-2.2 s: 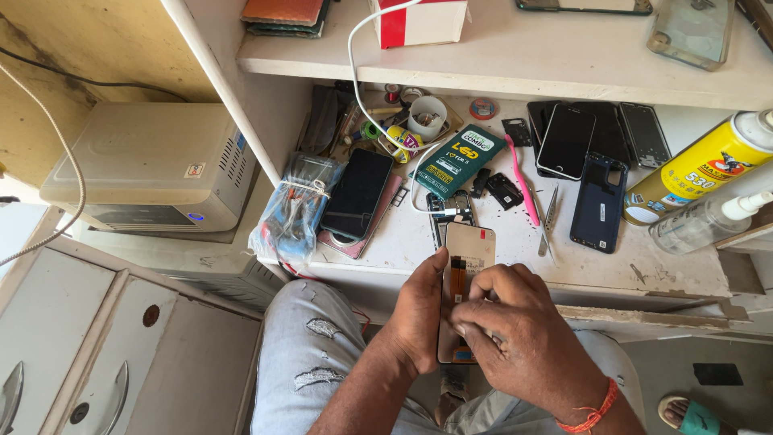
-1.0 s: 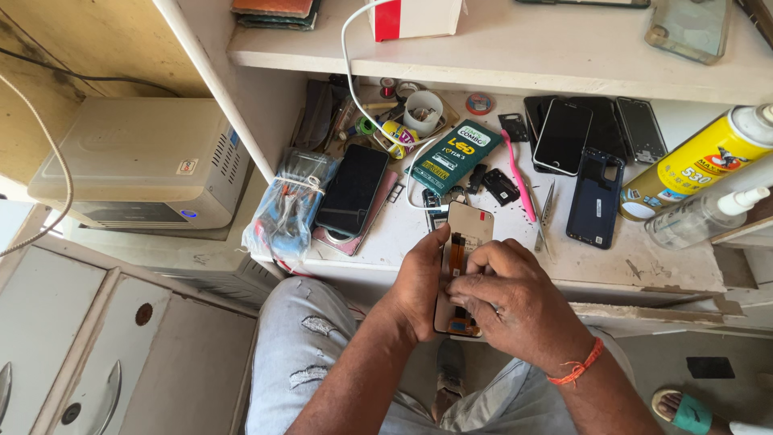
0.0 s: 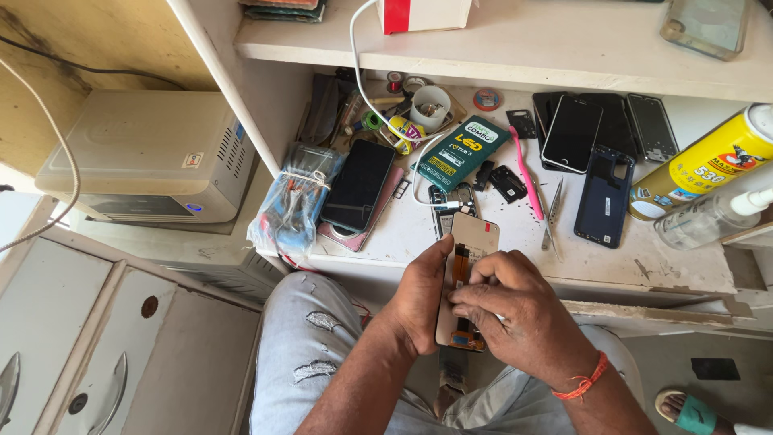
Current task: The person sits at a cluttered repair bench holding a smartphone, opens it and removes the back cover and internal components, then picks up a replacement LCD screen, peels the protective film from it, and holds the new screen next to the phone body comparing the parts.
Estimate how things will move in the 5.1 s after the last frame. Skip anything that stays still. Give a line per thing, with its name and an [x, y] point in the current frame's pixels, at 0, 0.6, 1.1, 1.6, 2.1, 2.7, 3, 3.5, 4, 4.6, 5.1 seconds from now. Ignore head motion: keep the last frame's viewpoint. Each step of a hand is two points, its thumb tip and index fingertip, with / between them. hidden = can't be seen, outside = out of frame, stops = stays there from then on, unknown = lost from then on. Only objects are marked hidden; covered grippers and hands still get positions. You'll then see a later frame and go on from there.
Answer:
replacement LCD screen with orange flex cable: [467, 283] [467, 287] [465, 285] [467, 285] [450, 268] stops
left hand: [446, 239]/[494, 256] [446, 243]/[492, 265] [444, 240]/[490, 258] [447, 240]/[493, 262] [415, 232]/[478, 239] [423, 230]/[483, 240] [461, 243]/[483, 246] [454, 241]/[488, 250] [446, 237]/[478, 236] [450, 233]/[484, 249] [454, 234]/[467, 242]
right hand: [468, 315]/[458, 303] [478, 316]/[457, 310] [467, 317]/[455, 300] [475, 312]/[460, 307] [482, 300]/[488, 275] [478, 298]/[483, 290] [482, 299]/[487, 291] [481, 298]/[485, 288] [477, 295]/[483, 277] [482, 298]/[484, 287] [483, 301]/[483, 291]

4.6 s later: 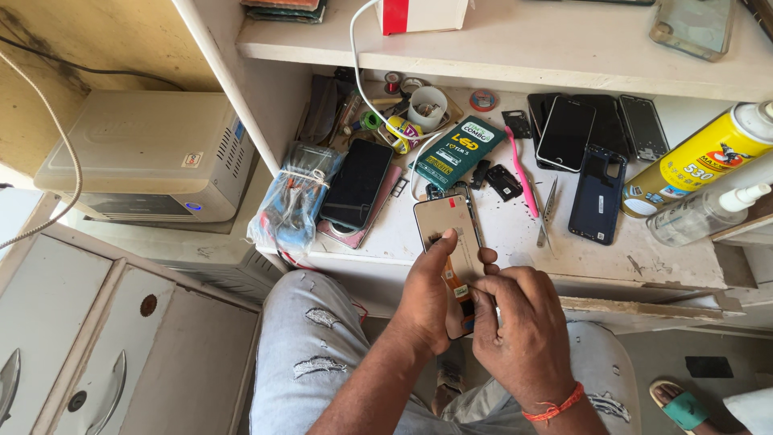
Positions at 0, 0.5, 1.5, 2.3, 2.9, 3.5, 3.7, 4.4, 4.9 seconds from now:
clear protective film: hidden hidden hidden hidden hidden hidden hidden [448, 269] [462, 247]
left hand: [448, 231]/[481, 247] [451, 231]/[464, 239] [452, 235]/[466, 241] [443, 230]/[465, 239] [451, 233]/[467, 235] [437, 235]/[470, 244] [429, 235]/[456, 239] [460, 269]/[472, 237] [469, 277]/[482, 251]
right hand: [479, 294]/[481, 283] [480, 297]/[480, 287] [486, 292]/[484, 284] [477, 297]/[486, 273] [476, 290]/[485, 293] [469, 292]/[480, 292] [470, 299]/[478, 297] [463, 320]/[467, 302] [475, 248]/[462, 221]

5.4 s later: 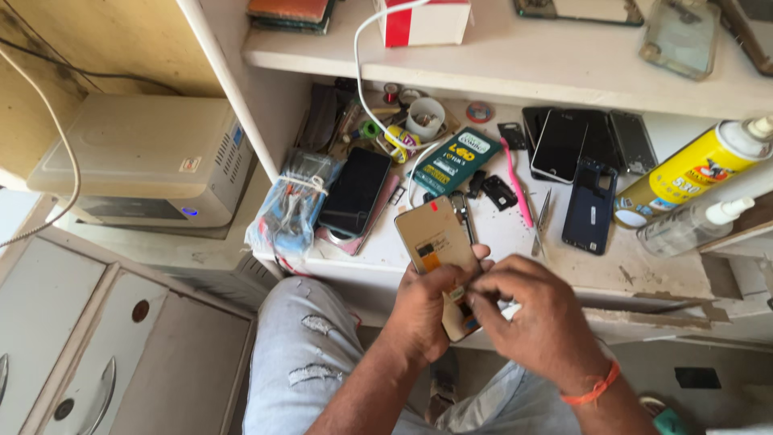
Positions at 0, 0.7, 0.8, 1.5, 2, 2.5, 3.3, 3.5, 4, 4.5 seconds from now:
replacement LCD screen with orange flex cable: [443, 267] [453, 279] [457, 280] [465, 287] [462, 289] [451, 284] [444, 277] stops
clear protective film: [459, 280] [448, 263] [448, 262] [464, 284] [477, 305] [483, 313] [511, 270] hidden hidden hidden
left hand: [461, 271]/[479, 247] [471, 305]/[480, 261] [473, 308]/[483, 265] [469, 318]/[489, 268] [452, 290]/[481, 263] [451, 302]/[469, 250] [469, 279]/[466, 249] [467, 268]/[469, 249] [454, 253]/[473, 250] [441, 246]/[461, 247]
right hand: [474, 298]/[477, 289] [462, 274]/[445, 244] [461, 267]/[436, 237] [475, 278]/[472, 271] [505, 297]/[502, 290] [530, 301]/[530, 290] [527, 300]/[513, 260] [504, 322]/[489, 287] [473, 329]/[468, 292] [516, 297]/[488, 278]

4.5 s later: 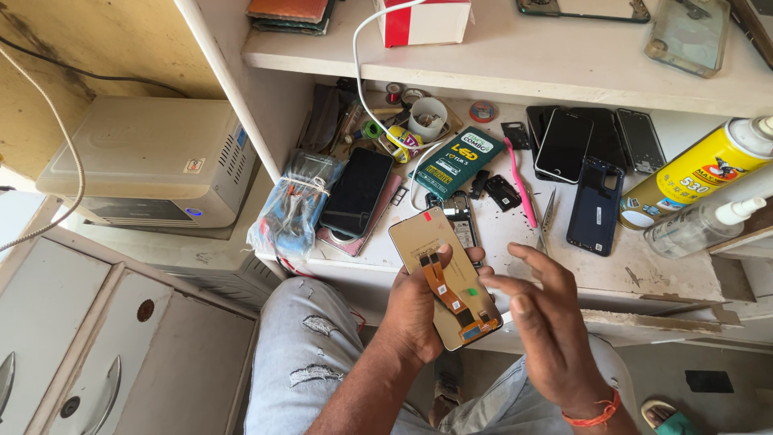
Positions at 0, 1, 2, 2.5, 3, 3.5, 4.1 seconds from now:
replacement LCD screen with orange flex cable: [446, 279] [448, 295] [496, 272] [534, 250] [511, 263] [539, 244] [538, 256]
opened phone body: [458, 228] [458, 228] [451, 245] [483, 256] [463, 256] [447, 246] [435, 234]
left hand: [443, 246]/[463, 247] [415, 254]/[470, 266] [449, 261]/[443, 261] [471, 284]/[461, 254] [439, 241]/[478, 249] [411, 214]/[477, 234] [425, 214]/[468, 227]
right hand: [519, 299]/[490, 279] [489, 303]/[472, 309] [510, 268]/[500, 265] [550, 248]/[526, 242] [532, 256]/[494, 243] [577, 248]/[520, 235] [564, 273]/[531, 234]

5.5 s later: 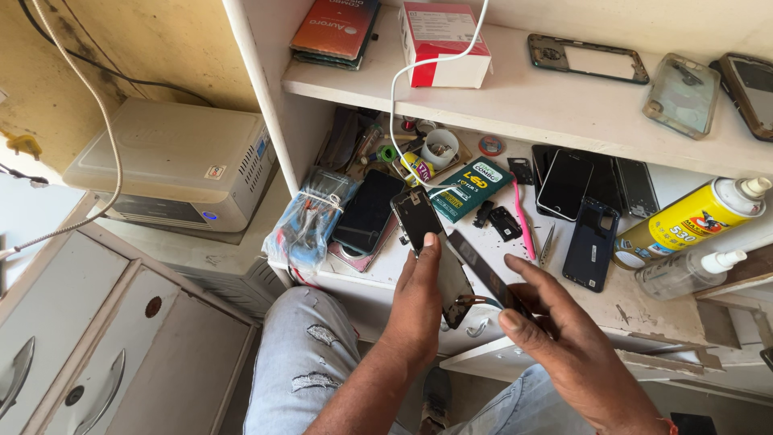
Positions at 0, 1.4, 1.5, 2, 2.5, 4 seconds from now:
replacement LCD screen with orange flex cable: [486, 275] [489, 272] [490, 273] [488, 273] [480, 271] [470, 280]
left hand: [427, 237]/[452, 239] [466, 292]/[448, 252] [474, 297]/[449, 252] [475, 302]/[448, 252] [450, 286]/[439, 251] [445, 267]/[441, 247]
right hand: [510, 316]/[508, 264] [497, 297]/[509, 258] [496, 297]/[510, 257] [493, 300]/[510, 254] [501, 301]/[502, 258] [486, 310]/[488, 257]

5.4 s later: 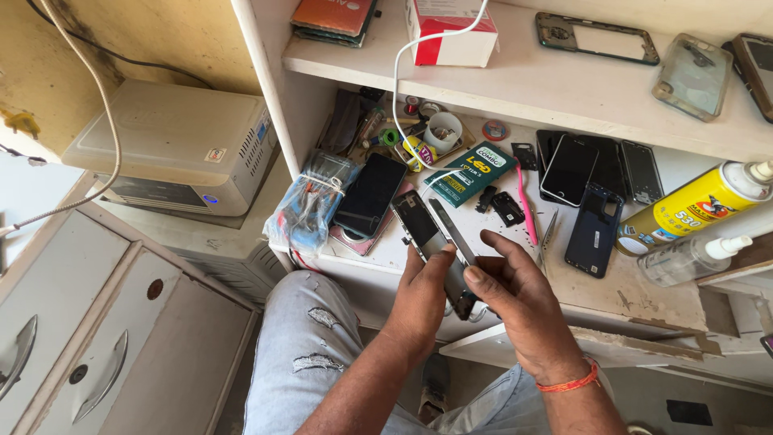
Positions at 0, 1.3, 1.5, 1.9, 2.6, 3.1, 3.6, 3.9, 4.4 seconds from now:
replacement LCD screen with orange flex cable: [458, 245] [457, 221] [453, 223] [448, 224] [455, 223] [458, 224] [454, 234] [459, 237] [460, 234]
left hand: [447, 251]/[446, 237] [477, 286]/[454, 238] [478, 282]/[454, 237] [479, 277]/[454, 239] [466, 271]/[460, 238] [460, 265]/[462, 244] [446, 254]/[457, 246] [445, 249]/[467, 248] [451, 244]/[484, 245]
right hand: [475, 274]/[481, 237] [464, 247]/[481, 213] [460, 249]/[477, 214] [453, 246]/[472, 210] [460, 241]/[475, 209] [459, 244]/[478, 210] [456, 253]/[476, 216] [463, 256]/[478, 220] [466, 251]/[481, 217]

